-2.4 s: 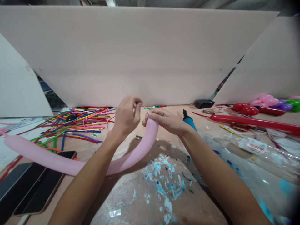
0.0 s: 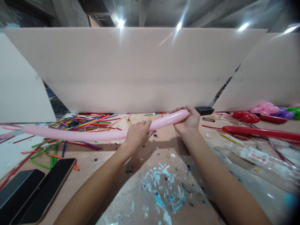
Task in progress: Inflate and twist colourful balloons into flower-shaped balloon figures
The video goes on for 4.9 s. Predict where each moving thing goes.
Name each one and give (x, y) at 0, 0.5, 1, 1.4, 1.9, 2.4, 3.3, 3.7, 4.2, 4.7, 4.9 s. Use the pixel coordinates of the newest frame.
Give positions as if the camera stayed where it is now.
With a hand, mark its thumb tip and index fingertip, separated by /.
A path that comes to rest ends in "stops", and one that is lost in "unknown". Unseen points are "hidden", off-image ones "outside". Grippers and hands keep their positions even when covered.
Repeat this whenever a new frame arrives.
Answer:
long pink balloon: (117, 134) (115, 144) (106, 141) (102, 146) (114, 151) (101, 144) (103, 135) (104, 135) (134, 114) (124, 116) (108, 102)
left hand: (155, 130)/(150, 122) (157, 140)/(151, 145) (147, 133)/(142, 131) (145, 132)/(138, 139) (145, 138)/(141, 144) (144, 133)/(139, 129) (141, 135)/(140, 124) (146, 145)/(146, 133) (136, 120)/(135, 108) (123, 111)/(119, 109) (119, 109)/(120, 107)
right hand: (184, 105)/(183, 109) (180, 104)/(169, 113) (155, 122)/(159, 123) (154, 125)/(154, 123) (154, 135)/(151, 125) (158, 119)/(158, 117) (156, 125)/(155, 128) (149, 147)/(145, 136) (158, 121)/(159, 113) (155, 132)/(146, 125) (148, 140)/(142, 140)

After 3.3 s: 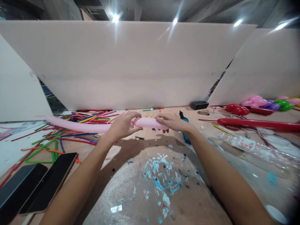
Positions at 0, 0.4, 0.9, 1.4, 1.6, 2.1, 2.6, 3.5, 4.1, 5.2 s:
long pink balloon: (105, 128) (106, 128) (134, 107) (126, 108) (111, 94) (106, 82) (126, 81) (159, 88) (147, 90) (176, 110)
left hand: (141, 128)/(140, 118) (146, 136)/(146, 126) (136, 113)/(135, 102) (124, 104)/(120, 103) (121, 102)/(121, 101) (122, 101)/(127, 99) (134, 116)/(148, 110) (153, 138)/(160, 127) (149, 136)/(155, 134) (149, 160)/(169, 172)
right hand: (156, 118)/(155, 121) (150, 138)/(145, 129) (157, 113)/(158, 106) (155, 122)/(147, 114) (149, 128)/(143, 127) (137, 132)/(138, 111) (142, 134)/(135, 116) (141, 129)/(141, 123) (146, 122)/(143, 118) (152, 152)/(155, 143)

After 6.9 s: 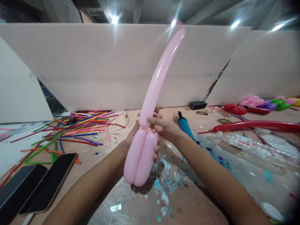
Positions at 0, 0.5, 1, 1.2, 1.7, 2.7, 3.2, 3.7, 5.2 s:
long pink balloon: (149, 109) (143, 109) (140, 110) (148, 114) (155, 115) (158, 121) (151, 119) (148, 113) (151, 116)
left hand: (138, 120)/(159, 142) (135, 117)/(152, 132) (133, 116)/(148, 126) (148, 125)/(154, 134) (150, 133)/(162, 145) (145, 131)/(163, 158) (144, 128)/(160, 154) (144, 125)/(159, 139) (147, 130)/(160, 136)
right hand: (148, 118)/(147, 109) (150, 113)/(152, 113) (160, 140)/(160, 143) (153, 111)/(156, 119) (149, 126)/(151, 123) (152, 141)/(147, 133) (152, 134)/(149, 127) (152, 128)/(144, 116) (153, 122)/(148, 113)

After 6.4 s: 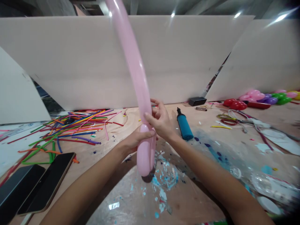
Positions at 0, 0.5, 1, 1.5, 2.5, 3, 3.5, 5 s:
long pink balloon: (145, 109) (149, 107) (145, 106) (140, 102) (128, 130) (148, 110) (119, 9) (124, 95)
left hand: (156, 131)/(158, 129) (141, 123)/(157, 133) (143, 115)/(154, 122) (138, 112)/(148, 118) (128, 135)/(135, 127) (132, 105)/(129, 88) unknown
right hand: (144, 113)/(150, 101) (148, 107)/(148, 106) (149, 108)/(147, 108) (144, 118)/(143, 120) (132, 126)/(131, 130) (144, 91)/(141, 95) (139, 26)/(130, 35) (139, 108)/(138, 110)

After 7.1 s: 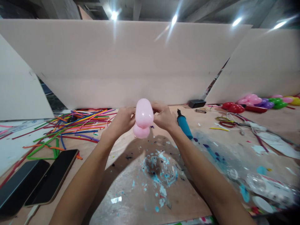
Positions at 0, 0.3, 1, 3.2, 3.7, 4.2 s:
long pink balloon: (143, 117) (144, 123) (147, 101) (124, 111) (128, 113) (128, 113)
left hand: (138, 116)/(139, 120) (139, 115)/(134, 123) (137, 110)/(139, 110) (123, 98)/(122, 100) (129, 100)/(127, 103) (125, 96)/(127, 101)
right hand: (148, 112)/(147, 115) (149, 113)/(147, 117) (141, 119)/(138, 111) unknown

